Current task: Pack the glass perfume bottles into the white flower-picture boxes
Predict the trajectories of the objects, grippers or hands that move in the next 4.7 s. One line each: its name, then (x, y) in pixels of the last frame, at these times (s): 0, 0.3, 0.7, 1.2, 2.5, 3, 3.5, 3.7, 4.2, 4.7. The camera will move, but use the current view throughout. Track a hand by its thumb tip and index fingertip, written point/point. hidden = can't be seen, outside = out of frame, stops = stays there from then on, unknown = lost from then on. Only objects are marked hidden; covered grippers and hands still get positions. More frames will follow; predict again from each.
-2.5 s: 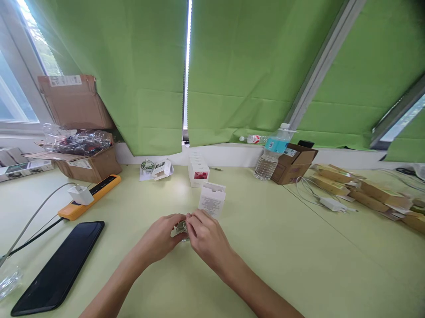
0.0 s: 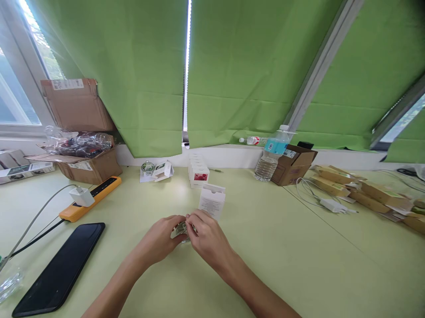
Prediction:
silver perfume cap: hidden hidden hidden hidden hidden hidden hidden hidden (155, 234) (155, 225)
left hand: (186, 234)/(187, 234) (186, 234)/(189, 231) (185, 233)/(188, 230) (185, 234)/(189, 230) (185, 234)/(189, 230) (185, 234)/(189, 231) (186, 234)/(187, 232) (186, 230)/(185, 218) (157, 240)/(156, 231) (157, 230)/(157, 228)
right hand: (190, 222)/(187, 229) (191, 222)/(185, 225) (191, 223)/(184, 221) (193, 223)/(186, 225) (192, 224)/(188, 225) (192, 222)/(188, 224) (192, 221)/(189, 223) (198, 217)/(193, 219) (205, 213)/(201, 216) (206, 214)/(201, 218)

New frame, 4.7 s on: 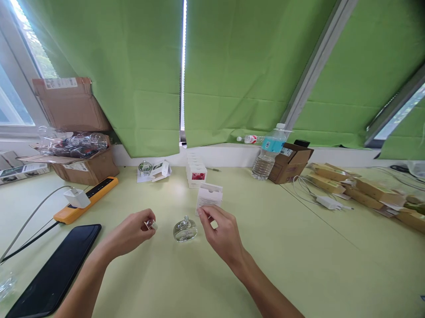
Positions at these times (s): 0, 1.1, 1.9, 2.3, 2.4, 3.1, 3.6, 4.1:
round glass perfume bottle: (185, 231) (184, 229) (183, 231) (182, 231) (182, 231) (185, 229) (192, 231) (206, 228)
silver perfume cap: (152, 225) (200, 208) (185, 219) (185, 219) (185, 219) (187, 219) (199, 220) (217, 213)
left hand: (154, 230)/(154, 228) (186, 232)/(184, 219) (184, 232)/(189, 226) (185, 232)/(189, 227) (185, 232)/(189, 227) (182, 234)/(186, 229) (185, 226)/(184, 217) (201, 203)/(203, 189)
right hand: (203, 213)/(198, 217) (202, 210)/(203, 201) (187, 222)/(183, 218) (187, 222)/(183, 223) (187, 223)/(183, 223) (189, 232)/(188, 221) (194, 237)/(202, 236) (212, 231)/(212, 225)

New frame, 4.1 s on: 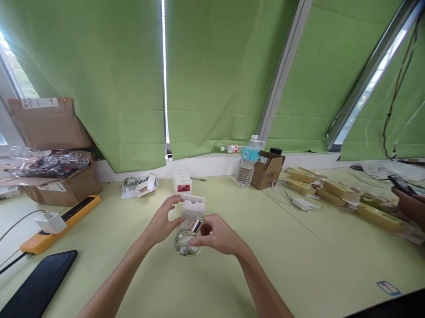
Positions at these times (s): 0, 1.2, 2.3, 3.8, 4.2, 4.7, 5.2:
round glass perfume bottle: (187, 241) (194, 210) (190, 218) (187, 218) hidden hidden hidden
silver perfume cap: (197, 224) (214, 205) (202, 212) hidden hidden hidden hidden
white flower-picture box: (193, 209) (189, 231) stops
left hand: (183, 216)/(185, 202) (181, 226)/(189, 223) (182, 228)/(186, 213) (184, 231)/(188, 211) (184, 230)/(188, 212) (184, 229)/(187, 211) (184, 229)/(183, 208)
right hand: (192, 244)/(193, 238) (202, 213)/(200, 202) (196, 223)/(196, 214) (194, 224)/(189, 221) (192, 227)/(189, 229) (191, 227)/(190, 230) (191, 224)/(189, 224)

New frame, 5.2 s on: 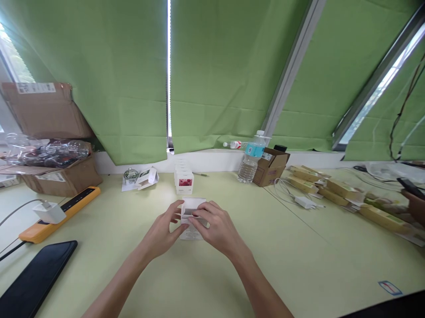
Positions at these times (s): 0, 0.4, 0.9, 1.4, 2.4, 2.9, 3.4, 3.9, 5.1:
left hand: (186, 223)/(186, 202) (184, 217)/(189, 212) (185, 212)/(182, 208) (185, 211)/(186, 209) (186, 216)/(190, 212) (185, 213)/(189, 211) (185, 212)/(191, 210) (186, 212)/(190, 209) (191, 231)/(193, 217)
right hand: (194, 219)/(192, 219) (200, 215)/(196, 214) (205, 210)/(204, 193) (203, 210)/(198, 210) (202, 215)/(196, 212) (203, 212)/(197, 212) (205, 210)/(202, 219) (204, 212)/(203, 221) (195, 234)/(191, 216)

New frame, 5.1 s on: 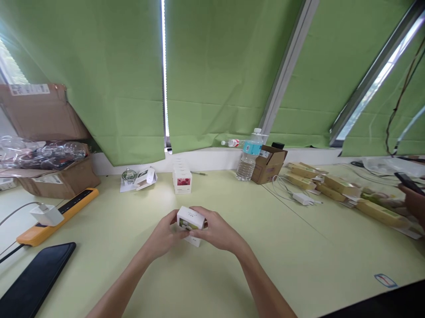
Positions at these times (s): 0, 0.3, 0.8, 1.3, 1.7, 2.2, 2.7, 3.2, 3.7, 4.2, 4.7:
white flower-picture box: (191, 225) (191, 223) (188, 203) (184, 189) stops
round glass perfume bottle: (129, 177) (129, 177) (129, 177) (129, 177) (129, 177) (129, 177) (129, 177) (129, 177) (130, 180) (131, 196) (142, 214)
flattened white flower-picture box: (145, 178) (145, 178) (145, 178) (145, 178) (145, 178) (145, 178) (145, 178) (145, 178) (146, 183) (149, 199) (164, 222)
white cardboard insert sheet: (128, 188) (128, 188) (128, 188) (128, 188) (128, 188) (128, 188) (128, 188) (129, 185) (129, 191) (128, 211) (139, 233)
left hand: (190, 230)/(191, 216) (186, 228)/(186, 218) (178, 219)/(178, 220) (180, 223)/(181, 223) (179, 225)/(179, 224) (166, 217)/(167, 215) (147, 203)/(137, 196) (147, 197)/(136, 188) (146, 204)/(135, 195) (148, 231)/(138, 214) (159, 274)/(151, 241)
right hand: (194, 233)/(189, 215) (196, 229)/(197, 218) (193, 207)/(196, 199) (189, 197)/(192, 193) (189, 199)/(193, 196) (181, 217)/(188, 224) (181, 220)/(184, 226) (181, 220)/(184, 226) (181, 220)/(184, 226) (181, 215)/(184, 223) (183, 214)/(184, 215)

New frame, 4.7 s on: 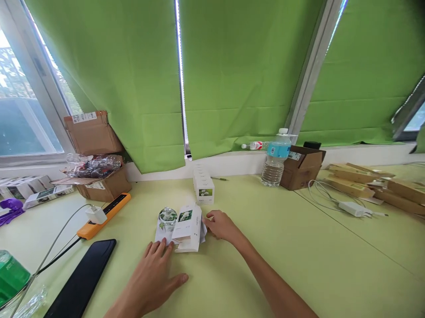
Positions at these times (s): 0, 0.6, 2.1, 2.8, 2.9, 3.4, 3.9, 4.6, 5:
round glass perfume bottle: (167, 218) (176, 228) (161, 222) stops
flattened white flower-picture box: (187, 227) (199, 238) (205, 239) (205, 239) (205, 239) (205, 239) (211, 237) (213, 235) (213, 222)
white cardboard insert sheet: (166, 236) (176, 245) (185, 241) (185, 241) (185, 241) (185, 241) (190, 235) (191, 234) (193, 225)
silver perfume cap: hidden (170, 237) (178, 233) (177, 236) (177, 237) (175, 239) hidden hidden hidden
left hand: (186, 278)/(176, 245) (193, 300)/(188, 259) (161, 225)/(158, 221) (183, 243)/(189, 231) (185, 243)/(191, 235) (179, 238)/(182, 241) (172, 235)/(173, 234) (187, 243)/(188, 238) (184, 236)/(184, 228)
right hand: (205, 220)/(206, 221) (218, 233)/(222, 237) (227, 237)/(232, 243) (229, 236)/(233, 240) (228, 236)/(232, 240) (231, 235)/(235, 240) (233, 230)/(240, 236) (211, 224)/(217, 222) (221, 202)/(223, 209)

